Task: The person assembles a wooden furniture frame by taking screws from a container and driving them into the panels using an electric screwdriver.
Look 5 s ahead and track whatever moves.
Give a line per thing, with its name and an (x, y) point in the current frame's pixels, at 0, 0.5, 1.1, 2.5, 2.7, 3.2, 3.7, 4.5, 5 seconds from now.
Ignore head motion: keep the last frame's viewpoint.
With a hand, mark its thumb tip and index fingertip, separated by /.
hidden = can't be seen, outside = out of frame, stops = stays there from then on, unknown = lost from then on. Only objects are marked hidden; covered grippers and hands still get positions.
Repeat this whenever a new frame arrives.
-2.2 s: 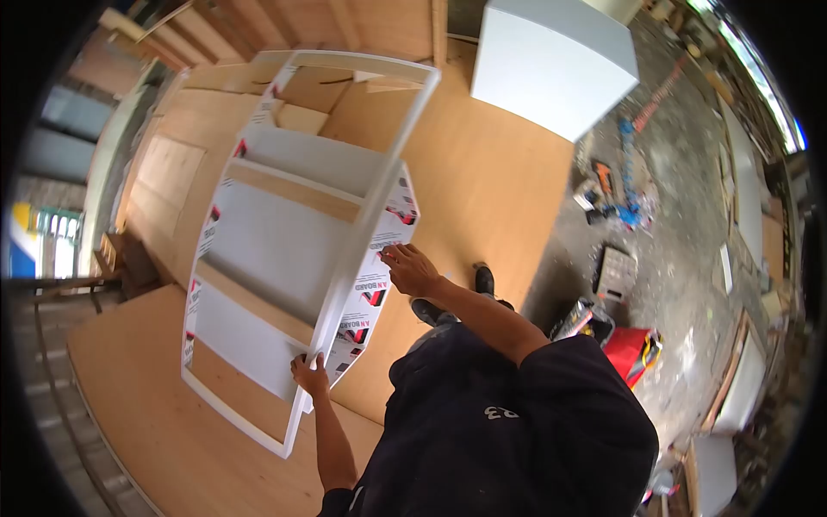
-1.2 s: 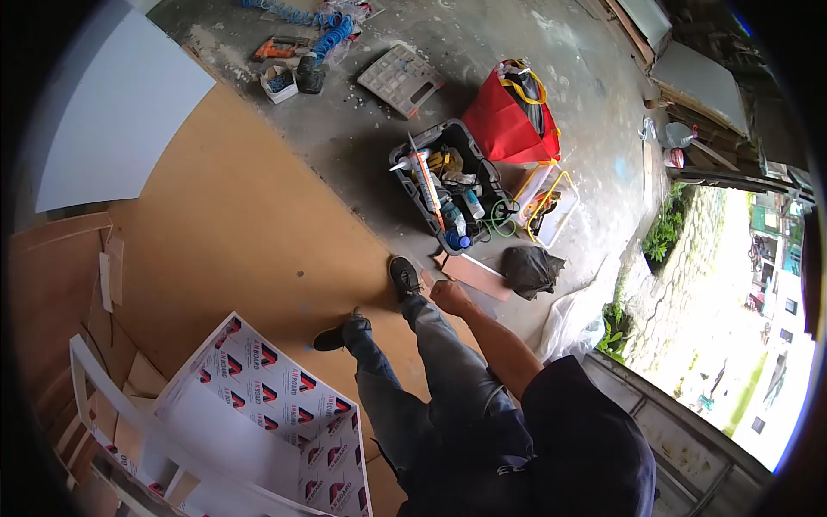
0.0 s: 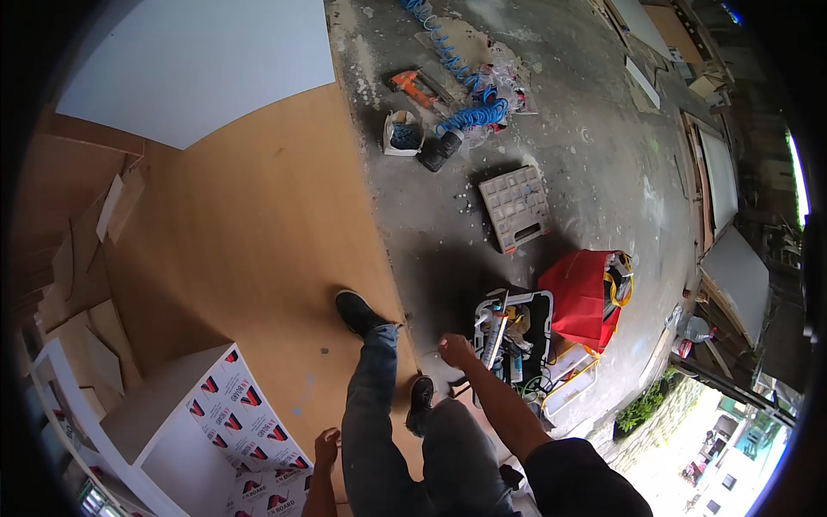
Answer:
paper bag of screws: (403, 133) (403, 133) (404, 136) hidden outside outside stops
cordless electric screwdriver: (439, 150) (439, 150) (448, 155) (152, 272) (109, 317) (78, 463) outside (133, 480) (116, 481)
left hand: (337, 432)/(340, 429) (379, 171)/(373, 172) (388, 154)/(387, 150) unknown
right hand: (442, 347)/(442, 345) (424, 166)/(435, 164) (444, 148)/(460, 151) (137, 324)/(120, 269) (95, 364)/(72, 318) unknown

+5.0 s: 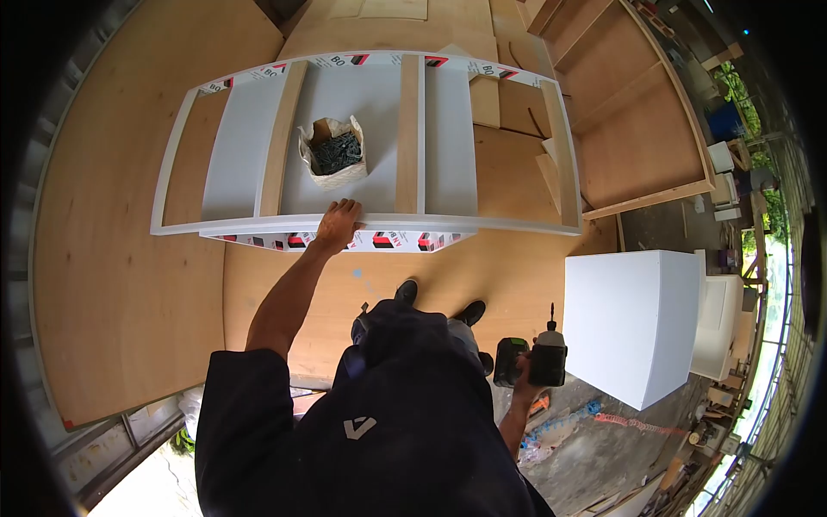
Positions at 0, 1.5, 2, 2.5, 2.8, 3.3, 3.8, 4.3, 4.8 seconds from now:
cordless electric screwdriver: (543, 358) (495, 331) (495, 325) (432, 313) (396, 302) (401, 298) (400, 294) stops
small dark screw: hidden hidden hidden (417, 261) (396, 251) (407, 250) stops
left hand: (360, 225)/(358, 211) (347, 152)/(348, 149) (350, 148)/(351, 144) (413, 250)/(417, 253) (397, 243)/(398, 245) (410, 245)/(411, 247) (405, 239)/(406, 239) stops
right hand: (522, 358)/(527, 351) (482, 331)/(488, 326) (479, 323)/(484, 316) (422, 320)/(432, 301) (380, 306)/(388, 302) (385, 294)/(400, 288) (381, 288)/(396, 282) (379, 286)/(392, 280) (377, 283)/(391, 276)

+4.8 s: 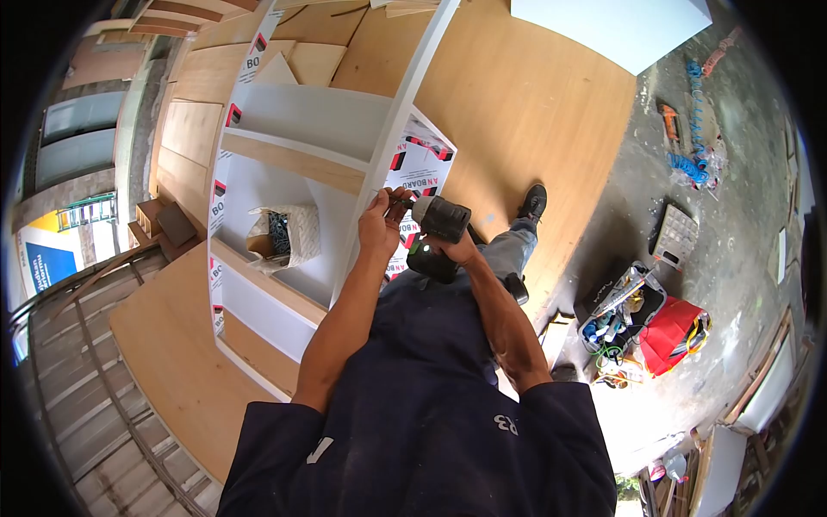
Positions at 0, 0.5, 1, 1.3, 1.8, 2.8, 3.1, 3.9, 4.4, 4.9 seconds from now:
cordless electric screwdriver: (441, 224) (439, 224) (439, 224) (438, 224) (433, 219) (423, 218) (421, 217) (424, 212) (458, 215) (482, 201)
small dark screw: (390, 195) (391, 195) (386, 196) (380, 193) (377, 189) (370, 189) (368, 188) hidden hidden hidden
left hand: (381, 191)/(390, 191) (382, 190)/(392, 192) (385, 192)/(396, 197) (352, 187)/(354, 188) (358, 182)/(358, 175) (357, 184)/(357, 180) (359, 184)/(357, 179) (361, 183)/(361, 180) (366, 185)/(333, 184) (270, 222)/(272, 222)
right hand: (424, 241)/(424, 222) (423, 241)/(424, 224) (422, 240)/(423, 223) (422, 241)/(421, 226) (418, 237)/(418, 226) (411, 233)/(410, 225) (408, 231)/(407, 221) (411, 232)/(407, 210) (446, 234)/(444, 214) (465, 222)/(460, 203)

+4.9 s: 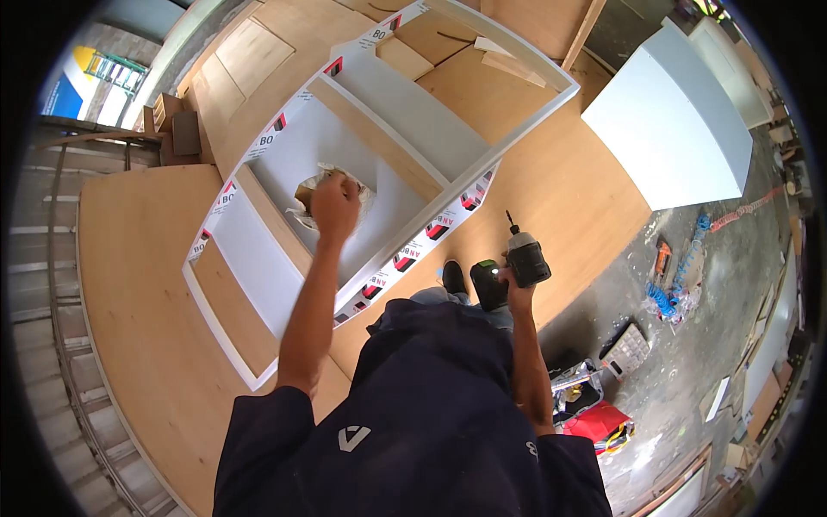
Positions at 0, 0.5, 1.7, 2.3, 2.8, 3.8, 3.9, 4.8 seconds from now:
cordless electric screwdriver: (522, 262) (512, 259) (469, 261) (478, 260) (482, 257) stops
small dark screw: hidden hidden (442, 211) (452, 213) (457, 211) (458, 206) stops
left hand: (343, 183)/(342, 184) (342, 192)/(342, 185) (436, 202)/(441, 203) (448, 202)/(451, 204) (458, 205)/(463, 208) (457, 202)/(463, 205) (457, 202)/(463, 205) (458, 206)/(471, 204)
right hand: (501, 271)/(505, 256) (492, 268)/(495, 253) (452, 276)/(460, 252) (463, 269)/(469, 259) (467, 269)/(471, 254) (468, 260)/(471, 249) stops

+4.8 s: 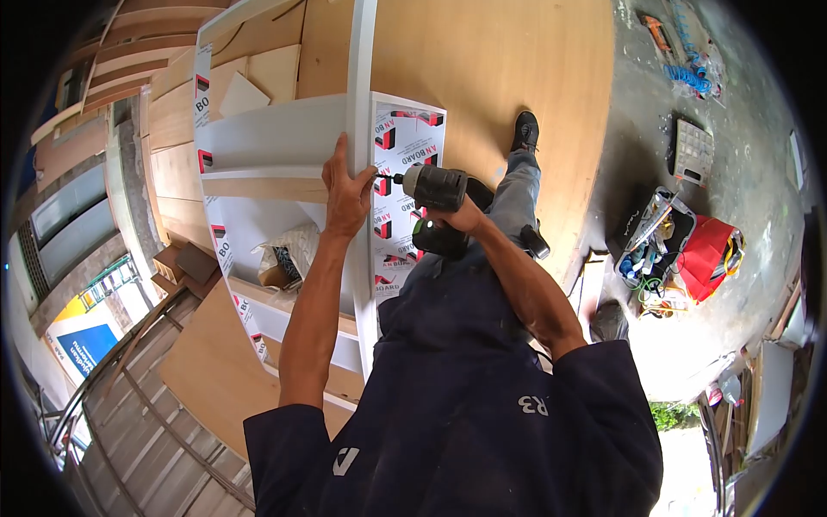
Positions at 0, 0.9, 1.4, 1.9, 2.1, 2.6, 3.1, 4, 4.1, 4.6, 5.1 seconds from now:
cordless electric screwdriver: (437, 193) (436, 190) (433, 191) (430, 191) (428, 191) (423, 189) (423, 188) (481, 178) (497, 168) (499, 157) (494, 160)
left hand: (371, 179)/(379, 168) (368, 180)/(374, 168) (363, 186)/(337, 140) (362, 187)/(341, 141) (362, 188)/(342, 142) (363, 188)/(342, 142) (362, 188)/(342, 142) (364, 168)/(343, 140) (354, 171)/(330, 148) (295, 254)/(293, 251) (295, 256)/(289, 251)
right hand: (429, 216)/(421, 204) (430, 213)/(423, 204) (425, 211)/(423, 204) (423, 214)/(414, 199) (423, 215)/(413, 203) (418, 213)/(409, 201) (417, 211)/(409, 199) (465, 198)/(460, 182) (477, 189)/(473, 173) (477, 178)/(475, 160) (474, 182)/(474, 168)

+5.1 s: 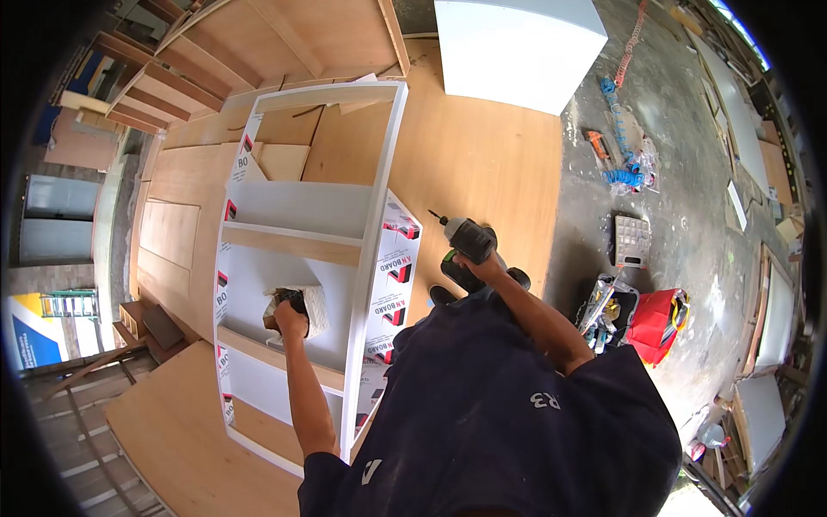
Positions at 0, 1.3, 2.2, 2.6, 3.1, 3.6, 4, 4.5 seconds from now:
cordless electric screwdriver: (470, 242) (497, 145) (452, 105) (453, 108) (456, 117) stops
small dark screw: hidden (256, 264) (399, 106) (404, 104) (410, 105) (414, 105) (410, 107) (407, 105)
left hand: (297, 313)/(292, 307) (260, 271)/(261, 259) (389, 106)/(391, 103) (394, 102)/(399, 103) (404, 101)/(406, 103) (413, 101)/(416, 102) (411, 104)/(415, 106) (397, 100)/(401, 109)
right hand: (455, 258)/(456, 248) (493, 164)/(485, 155) (451, 115)/(448, 106) (452, 118)/(449, 111) (458, 127)/(456, 122) (453, 127)/(447, 117) stops

